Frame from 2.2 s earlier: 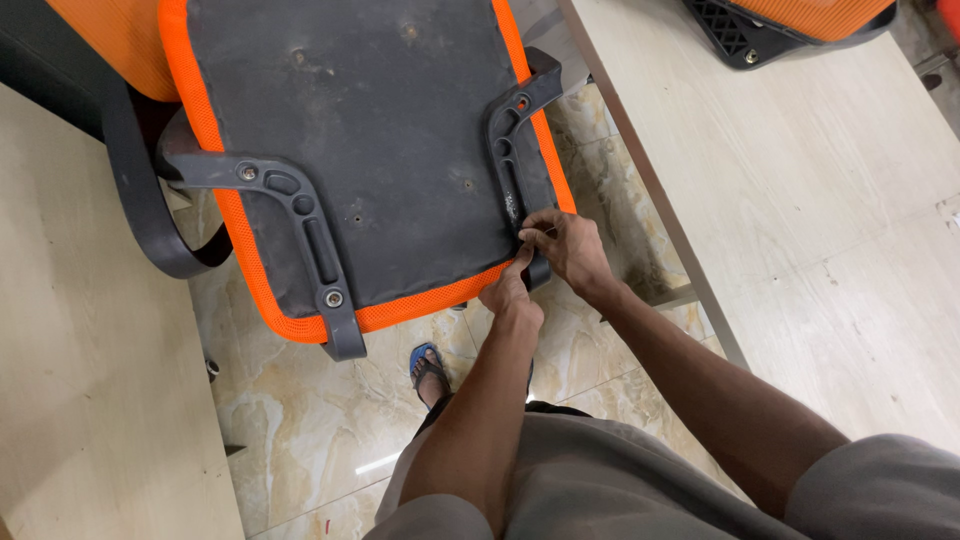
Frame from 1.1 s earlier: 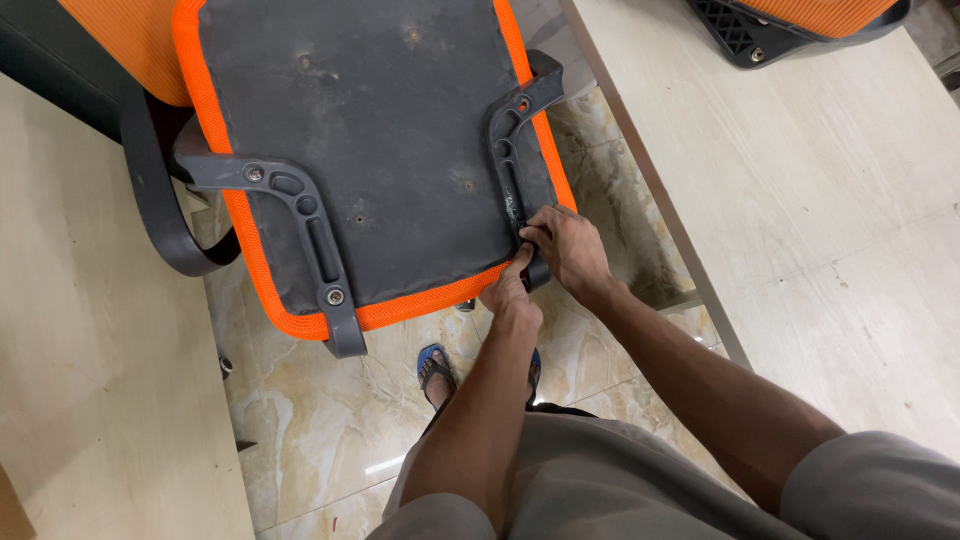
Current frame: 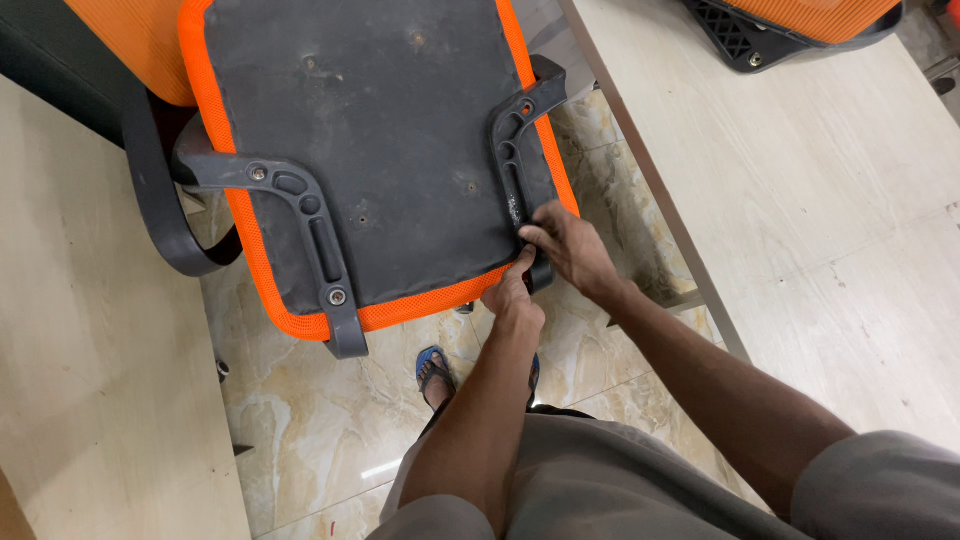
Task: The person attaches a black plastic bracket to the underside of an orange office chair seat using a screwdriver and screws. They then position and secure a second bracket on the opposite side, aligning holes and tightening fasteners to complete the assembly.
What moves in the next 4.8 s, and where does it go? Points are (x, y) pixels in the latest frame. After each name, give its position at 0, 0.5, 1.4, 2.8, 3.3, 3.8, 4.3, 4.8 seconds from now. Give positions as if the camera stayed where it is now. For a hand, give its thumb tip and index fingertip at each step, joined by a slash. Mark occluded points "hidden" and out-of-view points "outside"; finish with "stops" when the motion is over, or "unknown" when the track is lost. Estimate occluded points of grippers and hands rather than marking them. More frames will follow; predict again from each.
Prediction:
dark metal screw: hidden hidden (520, 216) hidden (479, 287) hidden hidden hidden
flat metal washer: hidden hidden (479, 227) (573, 249) (577, 252) (707, 347) (881, 476) outside
left hand: (529, 247)/(502, 249) (532, 247)/(508, 247) (530, 249)/(505, 260) (509, 261)/(501, 264) (507, 267)/(514, 270) (611, 237)/(610, 237) (895, 372)/(893, 369) outside
right hand: (526, 228)/(541, 226) (534, 233)/(533, 229) (540, 216)/(533, 214) (571, 248)/(572, 259) (592, 247)/(579, 256) (645, 240)/(636, 254) (901, 385)/(884, 382) outside

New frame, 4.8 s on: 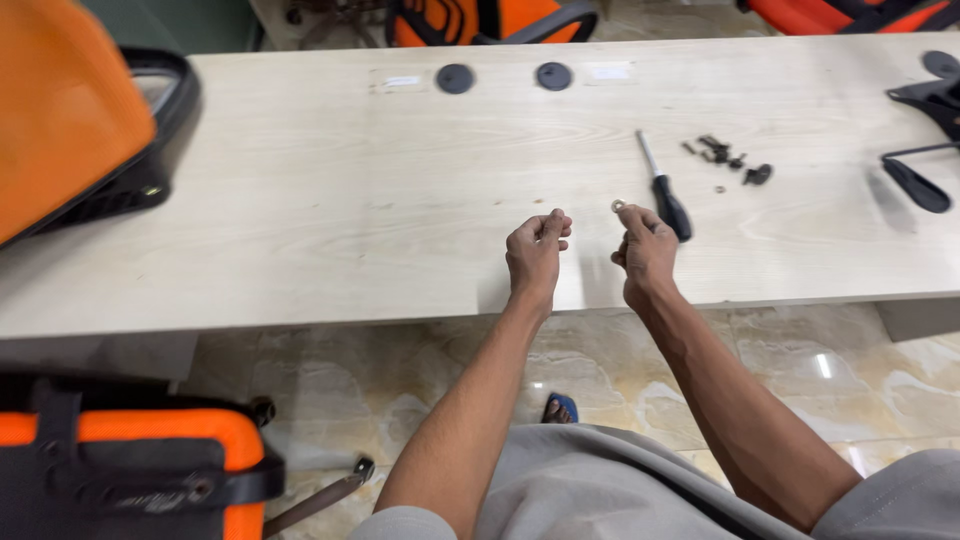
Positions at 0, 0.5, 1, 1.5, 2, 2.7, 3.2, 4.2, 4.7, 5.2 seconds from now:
dark metal screw: hidden hidden hidden (621, 176) (590, 157) (463, 243) (378, 314) (215, 337) (127, 349) hidden
flat metal washer: (618, 206) (703, 196) (705, 188) (701, 190) (686, 195) (686, 195) (686, 195) hidden hidden hidden
small split ring washer: (718, 189) (718, 189) (718, 189) hidden hidden hidden (392, 301) hidden hidden hidden
left hand: (559, 212)/(568, 225) (653, 175)/(655, 178) (635, 168)/(639, 173) (631, 175)/(636, 180) (616, 142)/(611, 145) (471, 229)/(473, 229) (388, 295)/(386, 287) (184, 379)/(185, 372) (120, 354)/(116, 346) (101, 338)/(107, 322)
right hand: (617, 208)/(615, 212) (708, 194)/(706, 202) (694, 176)/(700, 173) (684, 179)/(687, 184) (617, 141)/(611, 150) (494, 223)/(487, 229) (404, 295)/(403, 294) (201, 375)/(207, 375) (135, 344)/(131, 341) (106, 327)/(115, 325)

